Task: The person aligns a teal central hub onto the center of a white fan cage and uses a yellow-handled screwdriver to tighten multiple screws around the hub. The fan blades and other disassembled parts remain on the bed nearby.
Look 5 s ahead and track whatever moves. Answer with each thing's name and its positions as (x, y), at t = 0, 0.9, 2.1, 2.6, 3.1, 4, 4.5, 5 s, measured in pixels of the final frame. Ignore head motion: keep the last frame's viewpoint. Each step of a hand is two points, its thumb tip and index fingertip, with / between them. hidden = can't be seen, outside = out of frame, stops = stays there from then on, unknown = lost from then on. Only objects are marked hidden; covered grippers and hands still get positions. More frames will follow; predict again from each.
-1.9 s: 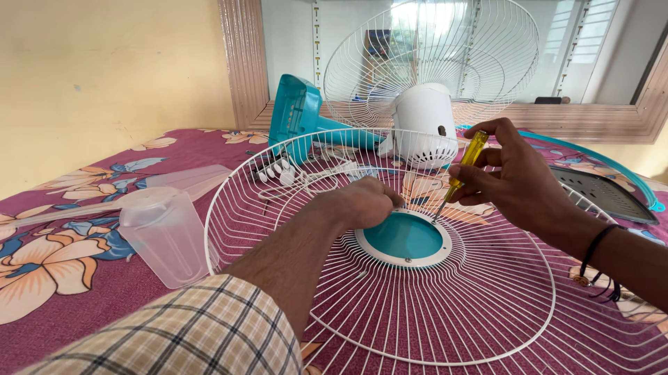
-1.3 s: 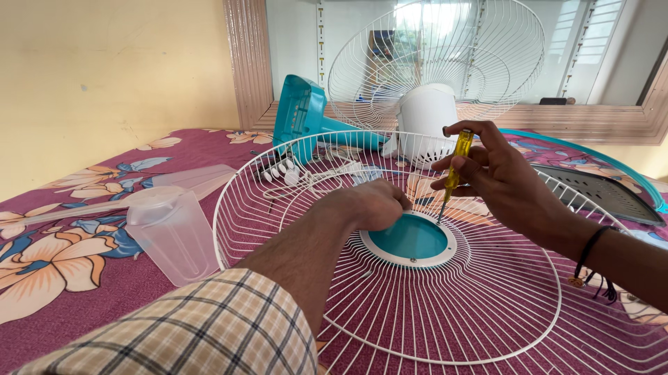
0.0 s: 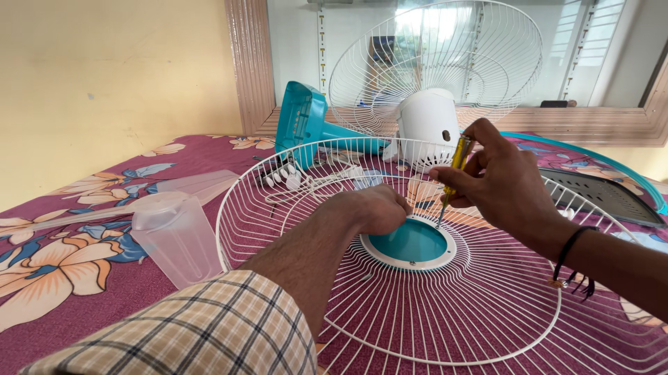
left hand: (395, 218)/(408, 213) (392, 220)/(409, 216) (389, 221)/(407, 212) (390, 223)/(407, 214) (380, 196)/(402, 173) (369, 181)/(369, 176) (371, 182)/(364, 178) (370, 192)/(363, 187)
right hand: (432, 169)/(460, 147) (446, 172)/(440, 150) (425, 182)/(460, 162) (443, 175)/(465, 163) (450, 163)/(453, 149) (433, 173)/(452, 157) (430, 177)/(463, 154) (433, 175)/(472, 159)

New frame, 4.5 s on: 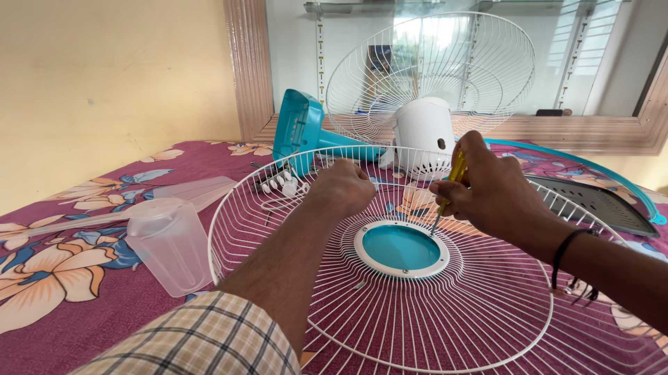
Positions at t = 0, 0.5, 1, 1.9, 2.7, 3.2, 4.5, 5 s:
white wire fan cage with teal hub: (402, 249) (399, 246) (407, 245) (405, 245) (408, 246) (408, 248) (362, 236) (355, 237)
yellow-handled screwdriver: (450, 187) (456, 187) (496, 179) (490, 184) (499, 185) (505, 183) (540, 175) (524, 225)
left hand: (370, 188)/(362, 183) (368, 198)/(361, 192) (392, 227)/(368, 206) (386, 213)/(382, 203) (420, 203)/(402, 196) (425, 283)/(393, 268) (384, 287)/(343, 273) (384, 281)/(345, 266)
right hand: (427, 184)/(460, 161) (431, 181)/(469, 166) (485, 165)/(513, 159) (476, 169)/(501, 162) (484, 170)/(507, 159) (510, 152)/(516, 168) (542, 190)/(541, 185) (535, 233)/(542, 227)

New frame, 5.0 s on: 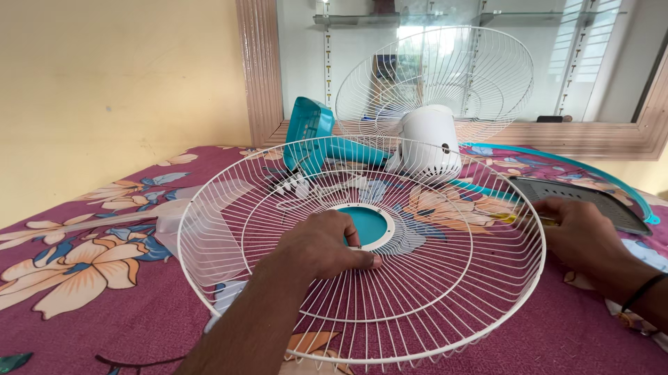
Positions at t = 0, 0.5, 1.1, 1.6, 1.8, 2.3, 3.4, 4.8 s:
white wire fan cage with teal hub: (358, 229) (357, 228) (352, 229) (350, 226) (353, 226) (352, 227) (366, 221) (383, 183)
yellow-handled screwdriver: (511, 219) (506, 229) (525, 242) stops
left hand: (384, 268)/(349, 256) (380, 268)/(346, 259) (373, 265)/(340, 256) (373, 260)/(341, 253) (373, 263)/(344, 249) (285, 162)/(279, 156) (209, 221)/(217, 216) (230, 225)/(205, 218)
right hand: (525, 228)/(533, 223) (503, 233)/(524, 220) (546, 210)/(552, 225) (516, 200)/(518, 211) (511, 217)/(498, 210) (507, 223)/(501, 232) (532, 218)/(519, 222) (554, 205)/(544, 205)

